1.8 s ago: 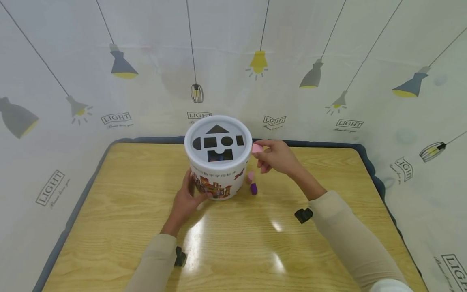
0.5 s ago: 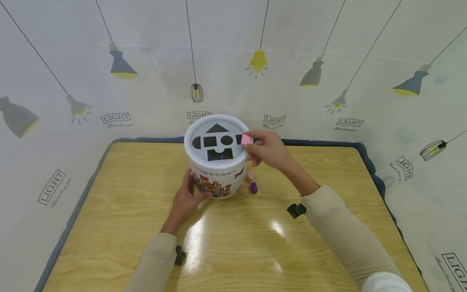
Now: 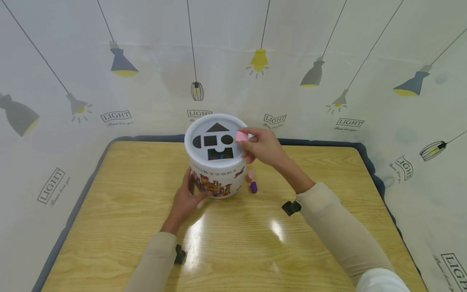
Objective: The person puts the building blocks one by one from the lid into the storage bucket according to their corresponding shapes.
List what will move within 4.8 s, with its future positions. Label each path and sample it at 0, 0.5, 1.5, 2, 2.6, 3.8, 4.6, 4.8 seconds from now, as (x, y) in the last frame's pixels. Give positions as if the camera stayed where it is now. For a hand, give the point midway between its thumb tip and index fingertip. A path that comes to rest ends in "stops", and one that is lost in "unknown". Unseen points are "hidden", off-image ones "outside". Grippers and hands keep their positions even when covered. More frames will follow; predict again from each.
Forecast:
pink cube block: (242, 136) (231, 132) (208, 137) (209, 139) hidden hidden hidden hidden
right hand: (238, 138) (228, 134) (208, 139) (208, 140) (216, 135) (257, 141) (253, 173) (253, 175)

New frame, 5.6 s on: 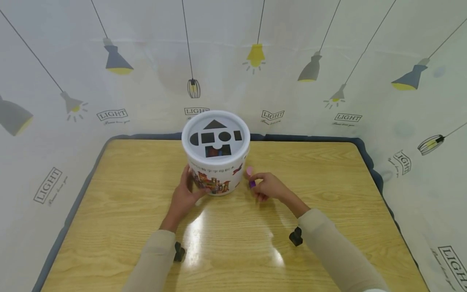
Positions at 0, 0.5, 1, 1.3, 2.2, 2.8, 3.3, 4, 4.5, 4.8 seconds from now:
purple rectangular block: (252, 184) (252, 185) (252, 183) (253, 183) (252, 166) (253, 158) (253, 151) (253, 141) (253, 135) (247, 133)
right hand: (251, 183) (250, 184) (250, 181) (250, 181) (249, 165) (250, 157) (250, 149) (250, 140) (249, 135) (244, 134)

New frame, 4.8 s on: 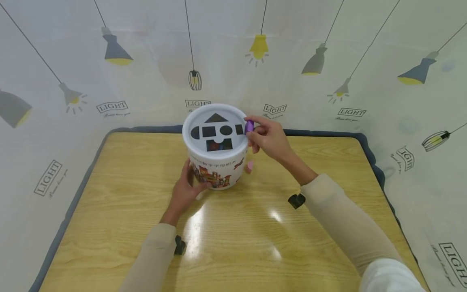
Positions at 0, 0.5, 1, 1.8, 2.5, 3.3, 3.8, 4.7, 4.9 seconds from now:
purple rectangular block: (249, 127) (246, 123) (239, 126) hidden hidden hidden hidden hidden hidden
right hand: (246, 127) (242, 125) (236, 128) (238, 127) (256, 127) (257, 150) (254, 160) (251, 166) (252, 166)

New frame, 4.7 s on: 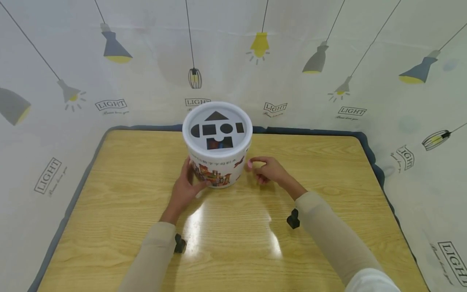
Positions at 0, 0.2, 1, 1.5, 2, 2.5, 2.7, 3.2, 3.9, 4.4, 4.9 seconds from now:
pink semicircle block: (250, 165) (250, 165) (250, 165) (250, 165) (250, 167) (250, 166) (251, 166) (254, 164) (255, 154) stops
right hand: (251, 165) (252, 165) (252, 162) (250, 161) (249, 162) (248, 164) (248, 165) (250, 164) (251, 154) stops

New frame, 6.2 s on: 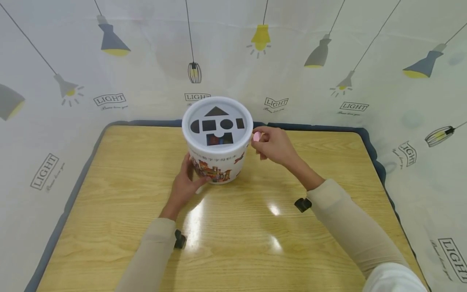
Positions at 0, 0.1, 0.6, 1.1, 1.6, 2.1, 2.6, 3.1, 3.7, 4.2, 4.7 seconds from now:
pink semicircle block: (257, 137) (257, 135) (259, 129) (259, 126) (249, 127) (243, 127) (235, 123) (225, 118) (219, 118) (217, 117) (206, 120)
right hand: (251, 137) (251, 136) (254, 130) (254, 126) (244, 128) (239, 129) (231, 126) (221, 122) (217, 120) (215, 120) (204, 123)

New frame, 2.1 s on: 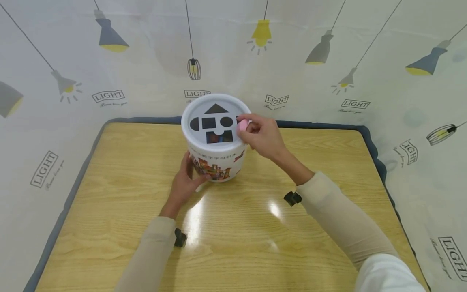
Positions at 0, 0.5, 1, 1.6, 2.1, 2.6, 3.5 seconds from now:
pink semicircle block: (243, 125) (235, 121) (225, 116) (219, 115) (217, 114) (206, 117) hidden
right hand: (239, 127) (231, 123) (221, 119) (216, 118) (215, 118) (204, 121) (195, 123)

